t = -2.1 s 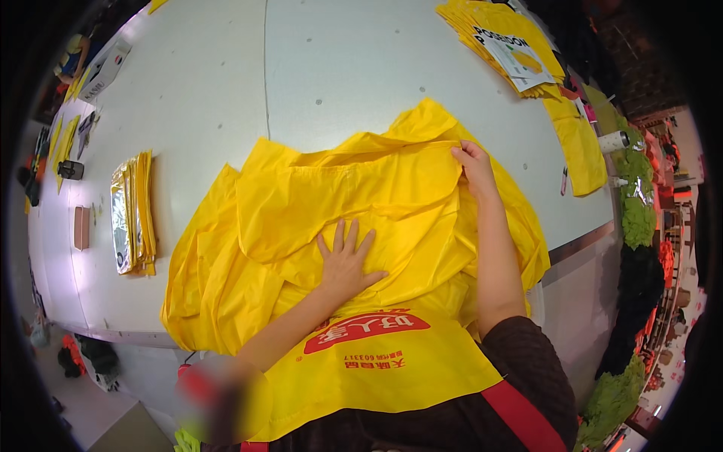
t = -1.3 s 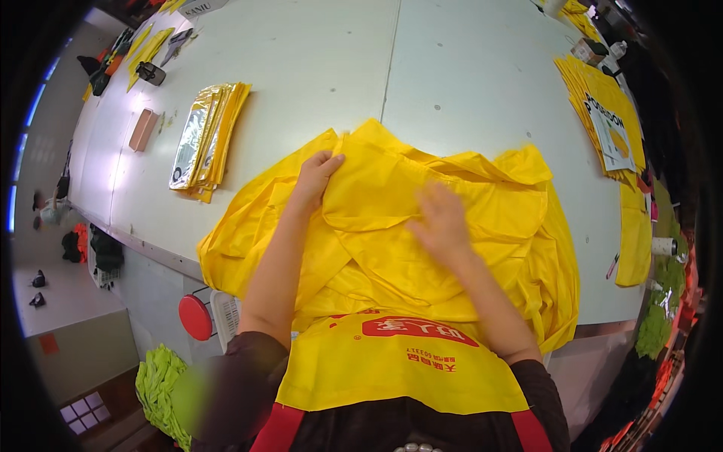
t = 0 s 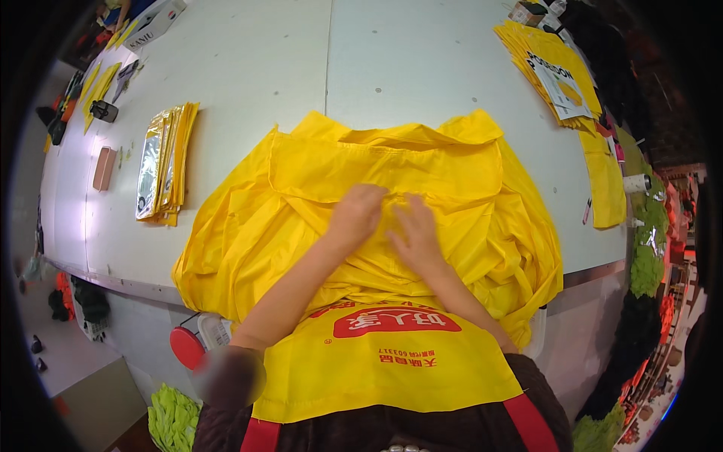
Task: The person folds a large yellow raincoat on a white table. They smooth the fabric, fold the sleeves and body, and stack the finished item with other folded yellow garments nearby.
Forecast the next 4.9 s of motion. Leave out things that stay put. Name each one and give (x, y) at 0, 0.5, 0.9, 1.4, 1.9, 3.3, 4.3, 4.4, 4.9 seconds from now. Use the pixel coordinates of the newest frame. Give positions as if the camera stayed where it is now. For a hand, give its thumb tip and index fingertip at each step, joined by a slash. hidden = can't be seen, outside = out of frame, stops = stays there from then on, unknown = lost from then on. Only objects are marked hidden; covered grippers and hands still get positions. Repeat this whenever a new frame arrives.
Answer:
large yellow raincoat: (373, 215) (370, 216) (359, 217) (363, 217) (366, 220) (370, 221) (369, 213) (365, 213) (342, 218)
left hand: (378, 203)/(384, 193) (423, 237)/(424, 208) (293, 193)/(273, 183) (375, 215)/(385, 195) (374, 216)/(364, 203) (389, 203)/(380, 198) (389, 173)/(384, 164) (386, 170)/(381, 163) (376, 128)/(377, 125)
right hand: (393, 234)/(401, 205) (425, 206)/(428, 181) (401, 209)/(400, 184) (408, 240)/(403, 224) (414, 202)/(424, 195) (406, 205)/(403, 196) (402, 172)/(404, 170) (403, 171)/(404, 165) (393, 144)/(391, 138)

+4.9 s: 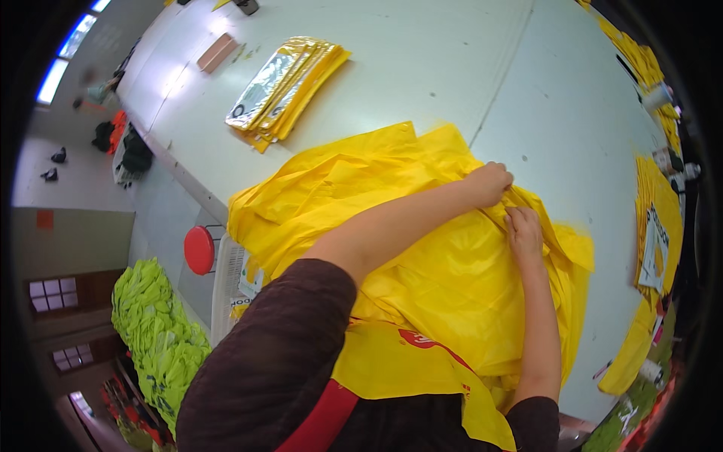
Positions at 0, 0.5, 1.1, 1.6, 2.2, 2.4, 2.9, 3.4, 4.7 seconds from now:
large yellow raincoat: (424, 249) (421, 246) (429, 240) (464, 259) (469, 257) (472, 257) (477, 257) (501, 262) (479, 255)
left hand: (504, 190)/(505, 187) (513, 186)/(511, 182) (500, 183)/(502, 174) (498, 184)/(500, 178) (538, 223)/(542, 219) (545, 214)/(538, 212) (552, 203)/(551, 202) (553, 216)/(553, 209) (537, 184)/(535, 184)
right hand: (509, 217)/(511, 211) (512, 210)/(515, 201) (518, 187)/(520, 194) (552, 214)/(557, 215) (565, 221)/(565, 220) (567, 218)/(568, 215) (565, 209)/(565, 210) (566, 207)/(566, 208) (576, 215)/(576, 217)

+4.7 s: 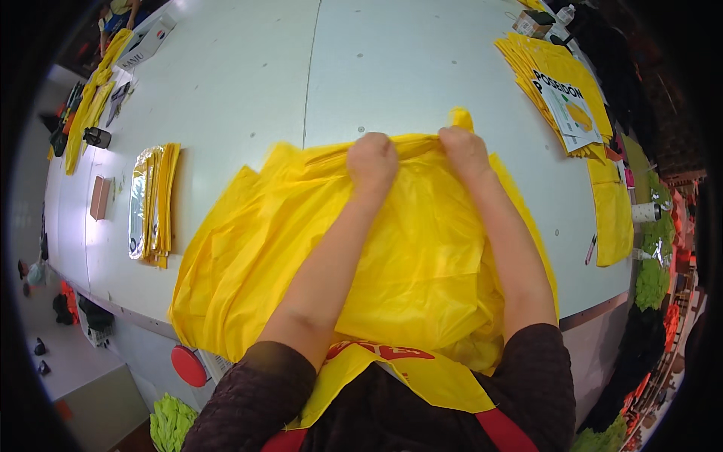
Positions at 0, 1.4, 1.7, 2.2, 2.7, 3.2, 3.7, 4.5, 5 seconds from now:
large yellow raincoat: (373, 243) (366, 257) (348, 255) (343, 254) (325, 267) (331, 266) (333, 318) (303, 295) (316, 248)
small thread snips: (591, 250) (580, 236) (582, 201) (360, 197) (280, 190) (551, 220) (542, 318) (630, 133) (337, 301)
left hand: (385, 144)/(382, 146) (259, 227)/(262, 213) (269, 225)/(267, 214) (272, 186)/(275, 187) (276, 196)/(283, 191) (245, 294)/(230, 268) (248, 364)/(236, 339) (153, 210)/(143, 179) (316, 317)/(293, 292)
right hand: (450, 142)/(450, 143) (582, 242)/(580, 240) (576, 203)/(572, 195) (364, 172)/(357, 184) (293, 196)/(305, 190) (533, 229)/(544, 224) (524, 327)/(530, 304) (616, 131)/(605, 122) (328, 300)/(350, 269)

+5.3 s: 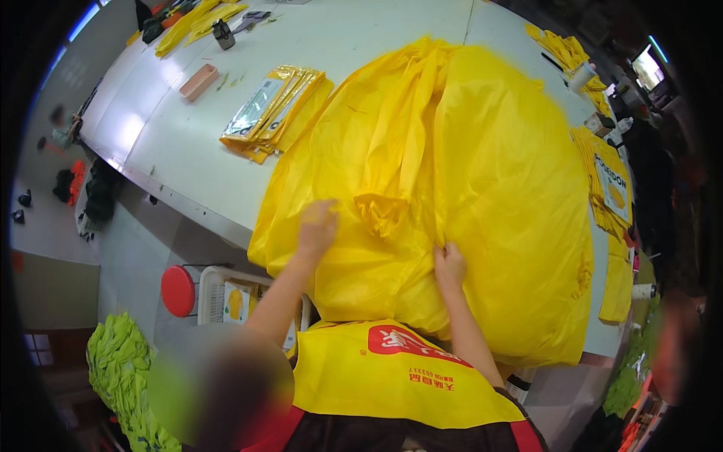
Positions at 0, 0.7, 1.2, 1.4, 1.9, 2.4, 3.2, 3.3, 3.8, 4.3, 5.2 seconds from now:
large yellow raincoat: (429, 198) (473, 198) (463, 177) (465, 183) (484, 183) (445, 178) (430, 174) (425, 170) (417, 174) (418, 181) (407, 178)
small thread snips: (443, 243) (524, 237) (575, 233) (535, 218) (417, 182) (425, 178) (444, 157) (444, 159) (437, 151) (439, 148) (374, 147)
left hand: (341, 222)/(338, 205) (309, 165)/(299, 156) (299, 161)/(296, 163) (326, 153)/(320, 138) (363, 156)/(352, 131) (360, 157)/(352, 138) (357, 133)/(355, 133) (353, 131)/(351, 132) (350, 131)/(349, 130) (356, 147)/(356, 139) (354, 141)/(351, 140)
right hand: (438, 248)/(444, 251) (415, 233)/(428, 231) (567, 239)/(570, 238) (522, 190)/(519, 184) (422, 184)/(425, 170) (434, 179)/(434, 167) (438, 159)/(443, 156) (432, 164)/(436, 157) (430, 153)/(437, 162) (431, 149)/(439, 159) (379, 150)/(384, 143)

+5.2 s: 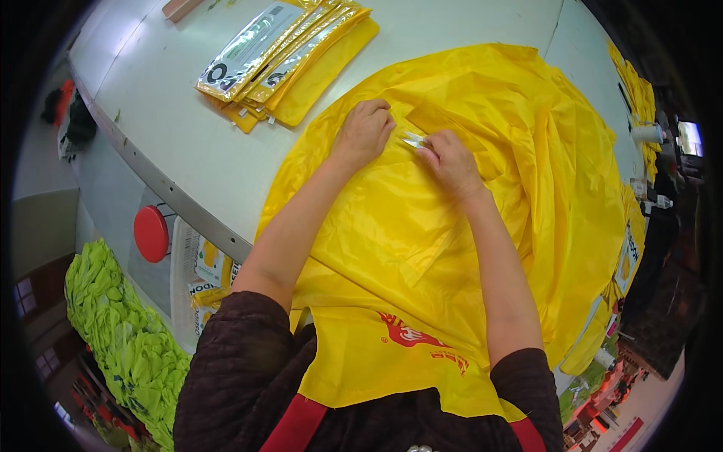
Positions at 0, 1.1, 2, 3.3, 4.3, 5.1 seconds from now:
large yellow raincoat: (446, 203) (452, 215) (484, 251) (515, 333) (501, 355) (510, 359)
small thread snips: (416, 142) (468, 247) (440, 335) (490, 373) (497, 398) (506, 399)
left hand: (391, 124)/(386, 121) (324, 122)/(327, 125) (198, 243)/(197, 242) (454, 322)/(478, 335) (472, 383)/(478, 377) (483, 387)/(484, 387)
right hand: (421, 150)/(431, 142) (463, 258)/(462, 255) (441, 337)/(448, 327) (483, 369)/(500, 360) (481, 393)/(497, 385) (496, 405)/(511, 395)

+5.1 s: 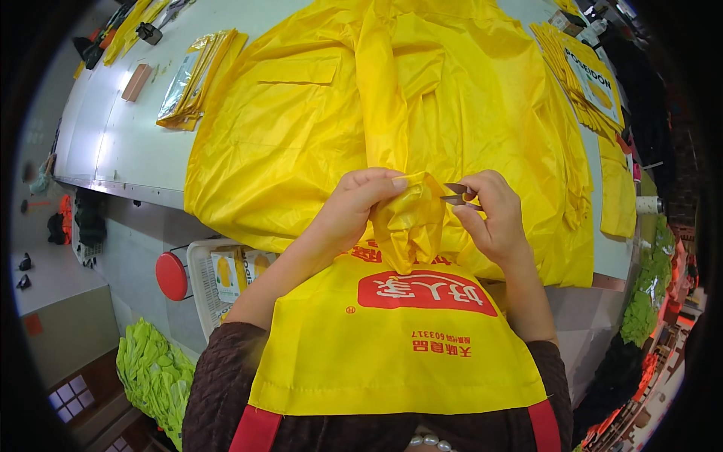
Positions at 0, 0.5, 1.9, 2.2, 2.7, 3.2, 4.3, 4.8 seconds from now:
large yellow raincoat: (390, 124) (393, 125) (447, 134) (454, 144) (468, 150) (421, 132) (387, 119) (398, 124)
small thread snips: (460, 195) (442, 190) (395, 234) (434, 251) (492, 278) (538, 299) (521, 218) (502, 240)
left hand: (397, 180)/(409, 188) (396, 180)/(409, 191) (178, 141)/(184, 136) (314, 111)/(316, 97) (433, 197)/(447, 188) (307, 213)/(309, 193) (448, 210)/(452, 204) (456, 198)/(460, 207)
right hand: (452, 209)/(462, 187) (438, 203)/(454, 183) (410, 220)/(415, 211) (584, 241)/(583, 238) (555, 263)/(557, 260) (513, 300)/(508, 298) (490, 213)/(493, 209) (486, 226)/(483, 210)

